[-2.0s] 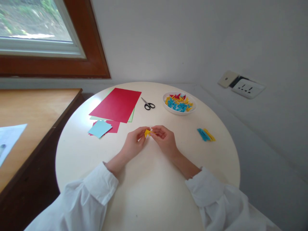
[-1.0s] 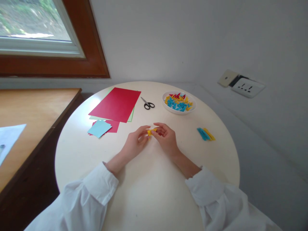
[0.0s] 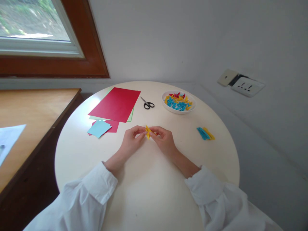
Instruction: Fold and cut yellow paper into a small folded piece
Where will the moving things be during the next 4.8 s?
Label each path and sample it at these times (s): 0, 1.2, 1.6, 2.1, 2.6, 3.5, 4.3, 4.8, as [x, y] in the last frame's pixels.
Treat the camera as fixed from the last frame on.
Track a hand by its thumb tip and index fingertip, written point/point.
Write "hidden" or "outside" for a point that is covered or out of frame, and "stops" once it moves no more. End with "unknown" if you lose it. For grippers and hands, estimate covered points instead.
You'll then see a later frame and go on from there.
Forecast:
left hand: [147, 132]/[148, 132] [146, 131]/[143, 130] [148, 134]/[141, 130] [149, 133]/[141, 130] [149, 134]/[142, 130] [147, 131]/[146, 130] [148, 132]/[147, 134] [148, 133]/[146, 134]

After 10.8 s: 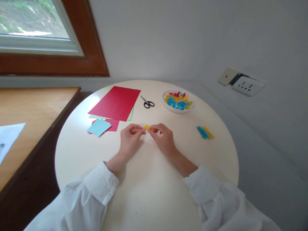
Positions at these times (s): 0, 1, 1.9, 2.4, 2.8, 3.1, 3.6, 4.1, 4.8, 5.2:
left hand: [146, 129]/[142, 130] [145, 132]/[147, 130] [145, 130]/[145, 132] [146, 130]/[144, 131] [146, 130]/[144, 130] [145, 130]/[144, 130] [145, 130]/[145, 130] [145, 131]/[145, 130] [148, 133]/[147, 129] [148, 132]/[150, 126]

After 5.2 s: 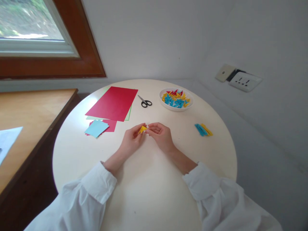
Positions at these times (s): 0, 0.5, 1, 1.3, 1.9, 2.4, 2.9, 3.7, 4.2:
left hand: [146, 132]/[148, 125] [145, 132]/[148, 126] [145, 133]/[149, 126] [145, 133]/[146, 125] [145, 129]/[146, 128] [145, 128]/[147, 130] [143, 127]/[146, 131] [144, 128]/[141, 127] [143, 129]/[142, 129]
right hand: [146, 131]/[149, 127] [145, 131]/[148, 126] [145, 131]/[148, 125] [146, 131]/[149, 125] [149, 127]/[149, 126] [146, 130]/[149, 125] [148, 129]/[151, 121] [148, 129]/[150, 119] [149, 129]/[149, 123]

